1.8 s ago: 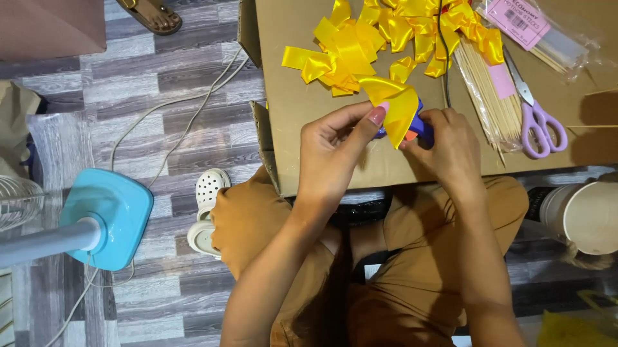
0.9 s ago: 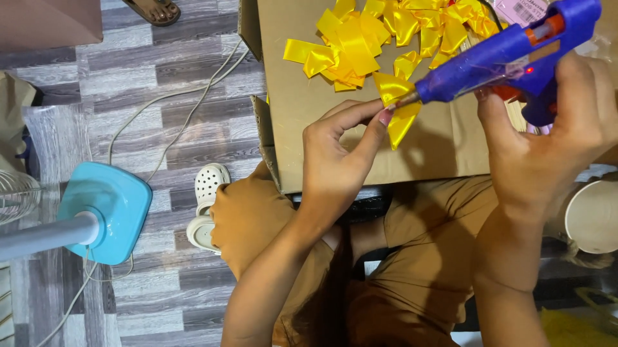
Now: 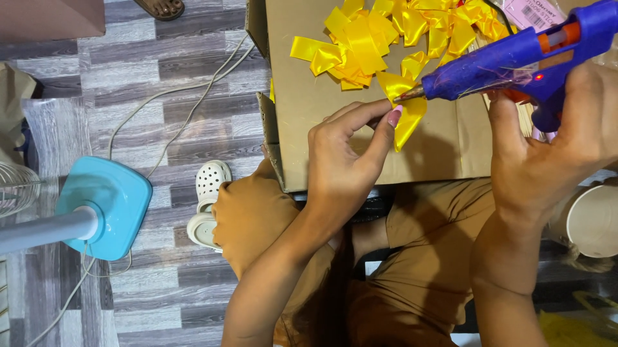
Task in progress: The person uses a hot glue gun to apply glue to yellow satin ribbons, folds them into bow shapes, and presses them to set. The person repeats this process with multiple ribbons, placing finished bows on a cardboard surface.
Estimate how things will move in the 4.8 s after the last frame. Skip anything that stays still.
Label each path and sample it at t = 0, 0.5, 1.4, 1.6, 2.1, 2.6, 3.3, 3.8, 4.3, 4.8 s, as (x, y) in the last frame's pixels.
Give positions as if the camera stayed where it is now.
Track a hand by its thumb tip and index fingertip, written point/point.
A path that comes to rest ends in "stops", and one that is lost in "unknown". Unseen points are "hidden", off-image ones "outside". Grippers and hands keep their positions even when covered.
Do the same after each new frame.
blue hot glue gun: (526, 60) (530, 64) (524, 101) (527, 97) (533, 101) (541, 101) (540, 100) (564, 87) (445, 100) (458, 94)
folded yellow satin ribbon: (405, 104) (405, 105) (407, 102) (407, 101) (407, 103) (408, 105) (408, 105) (408, 107) (420, 109) (433, 126)
left hand: (396, 116)/(400, 105) (397, 114)/(401, 108) (395, 109)/(401, 100) (396, 110)/(399, 101) (395, 111)/(401, 103) (396, 113)/(401, 105) (397, 113)/(402, 104) (393, 113)/(401, 104) (408, 118)/(413, 109) (422, 135)/(430, 126)
right hand: (502, 75)/(554, 66) (496, 71)/(560, 74) (496, 113)/(543, 105) (494, 111)/(531, 106) (504, 117)/(541, 101) (514, 116)/(542, 102) (509, 113)/(550, 97) (523, 85)/(563, 99) (428, 116)/(448, 97) (455, 119)/(448, 90)

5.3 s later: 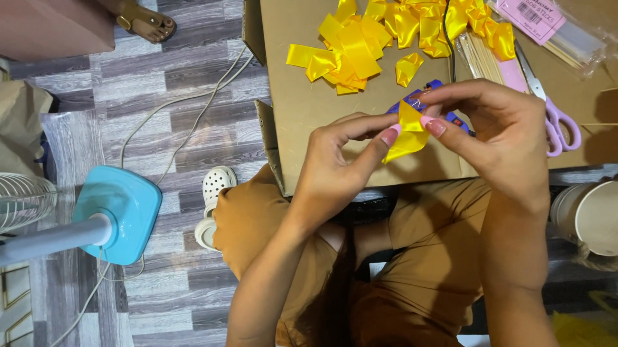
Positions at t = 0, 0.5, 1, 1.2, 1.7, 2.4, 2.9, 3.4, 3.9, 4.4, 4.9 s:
folded yellow satin ribbon: (408, 133) (399, 136) (398, 144) (400, 149) (403, 166) (430, 177) (421, 170) (416, 167) (407, 135) (413, 147) (415, 149)
left hand: (395, 133)/(404, 120) (392, 130)/(400, 123) (394, 129)/(402, 125) (394, 133)/(401, 125) (395, 141)/(407, 137) (411, 147)/(426, 142) (400, 139)/(416, 131) (401, 144)/(411, 130) (400, 129)/(411, 115) (398, 130)/(410, 114) (409, 134)/(416, 125)
right hand: (423, 124)/(427, 97) (410, 134)/(410, 110) (408, 124)/(408, 109) (409, 128)/(409, 110) (417, 141)/(416, 134) (443, 140)/(437, 132) (429, 134)/(427, 131) (425, 128)/(417, 127) (421, 119)/(422, 98) (415, 108)/(425, 98) (424, 116)/(429, 106)

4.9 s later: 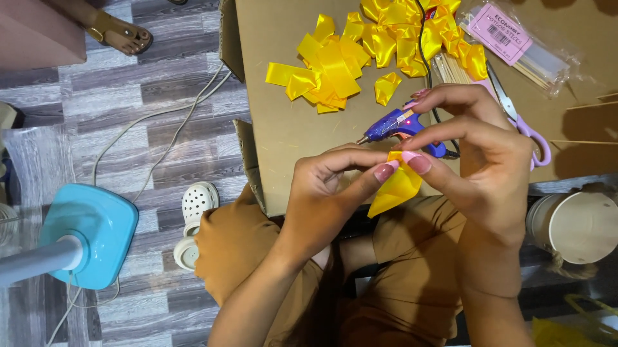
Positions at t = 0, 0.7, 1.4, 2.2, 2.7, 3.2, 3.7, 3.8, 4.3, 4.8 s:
folded yellow satin ribbon: (397, 184) (391, 170) (389, 166) (383, 149) (384, 142) (388, 135) (388, 137) (384, 139) (399, 146) (399, 149)
left hand: (391, 170)/(397, 159) (376, 157)/(380, 153) (372, 153)/(379, 146) (370, 150)/(376, 173) (368, 153)/(380, 155) (381, 172)/(377, 149) (382, 166)/(366, 136) (380, 163)/(357, 137) (389, 167)/(371, 142) (394, 170)/(392, 171)
right hand: (405, 151)/(410, 142) (428, 148)/(430, 139) (384, 205)/(390, 201) (386, 178)/(395, 175) (389, 162)/(400, 163) (395, 153)/(403, 156) (393, 165)/(402, 162) (411, 170)/(423, 170) (412, 156)/(417, 150) (411, 162)/(414, 159)

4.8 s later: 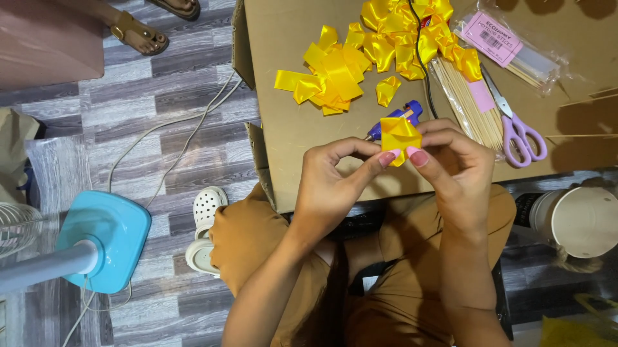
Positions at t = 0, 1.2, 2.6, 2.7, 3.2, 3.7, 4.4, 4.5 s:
folded yellow satin ribbon: (400, 139) (446, 60) hidden hidden hidden hidden hidden hidden
yellow satin ribbon strip: hidden hidden (343, 73) (338, 95) (335, 126) (322, 121) (364, 143) (350, 136)
left hand: (396, 156)/(394, 157) (219, 111)/(229, 109) (333, 127)/(357, 136) (329, 127)/(356, 137) (339, 125)/(345, 115) (321, 121)/(332, 118) (366, 144)/(369, 127) (354, 138)/(357, 136)
right hand: (411, 150)/(415, 149) (461, 62)/(463, 57) (350, 84)/(358, 82) (352, 89)/(359, 86) (376, 131)/(372, 133) (396, 121)/(400, 122) (433, 124)/(437, 121) (444, 127)/(448, 123)

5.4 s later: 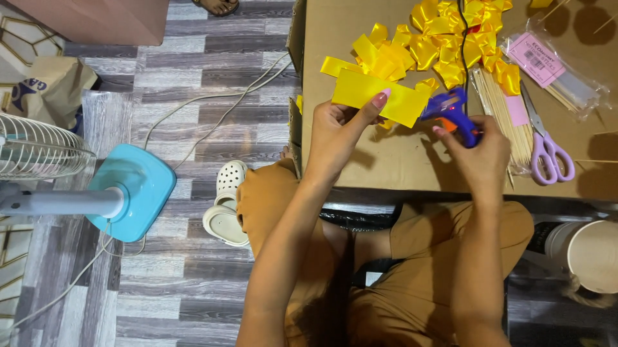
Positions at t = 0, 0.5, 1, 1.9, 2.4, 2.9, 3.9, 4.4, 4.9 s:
blue hot glue gun: (451, 111) (510, 93) (508, 66) (489, 61) (490, 60) (494, 60) (522, 60) (490, 50) (477, 49)
yellow satin ribbon strip: (380, 97) (378, 98) (356, 89) (365, 90) (364, 91) (370, 92) (378, 91) (390, 103) (392, 104)
left hand: (382, 101)/(384, 93) (389, 103)/(383, 101) (365, 89)/(359, 78) (370, 91)/(366, 82) (371, 92)/(368, 86) (375, 93)/(372, 86) (362, 88)/(368, 88) (371, 92)/(380, 92) (376, 95)/(383, 99)
right hand: (437, 129)/(465, 124) (483, 116)/(507, 103) (490, 87)/(525, 88) (482, 81)/(525, 58) (484, 77)/(525, 57) (481, 72)/(528, 56) (483, 68)/(525, 76) (458, 62)/(503, 65) (461, 61)/(501, 52)

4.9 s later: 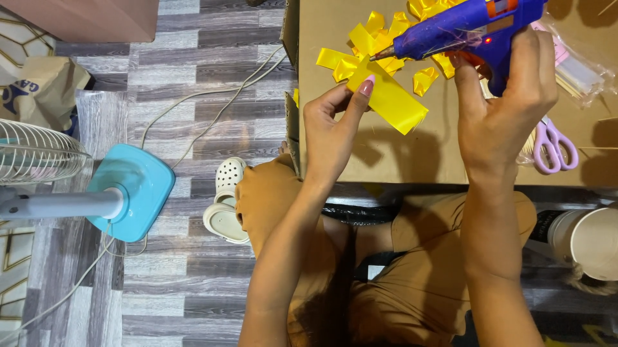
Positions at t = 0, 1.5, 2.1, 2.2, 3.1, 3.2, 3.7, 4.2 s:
blue hot glue gun: (473, 31) (463, 83) (438, 124) stops
yellow satin ribbon strip: (387, 94) (382, 84) (400, 86) (404, 85) (377, 95) (376, 96) (373, 101) (372, 104)
left hand: (369, 86)/(378, 89) (365, 79)/(372, 82) (393, 88)/(379, 71) (396, 88)/(383, 73) (426, 90)/(374, 86) (419, 97)/(378, 89) (417, 97)/(389, 91) (414, 90)/(375, 88)
right hand: (458, 47)/(500, 35) (444, 100)/(479, 85) (458, 121)/(455, 99) (431, 118)/(444, 94) (412, 107)/(427, 96) (412, 102)/(426, 94) (417, 105)/(425, 99) (424, 103)/(421, 104)

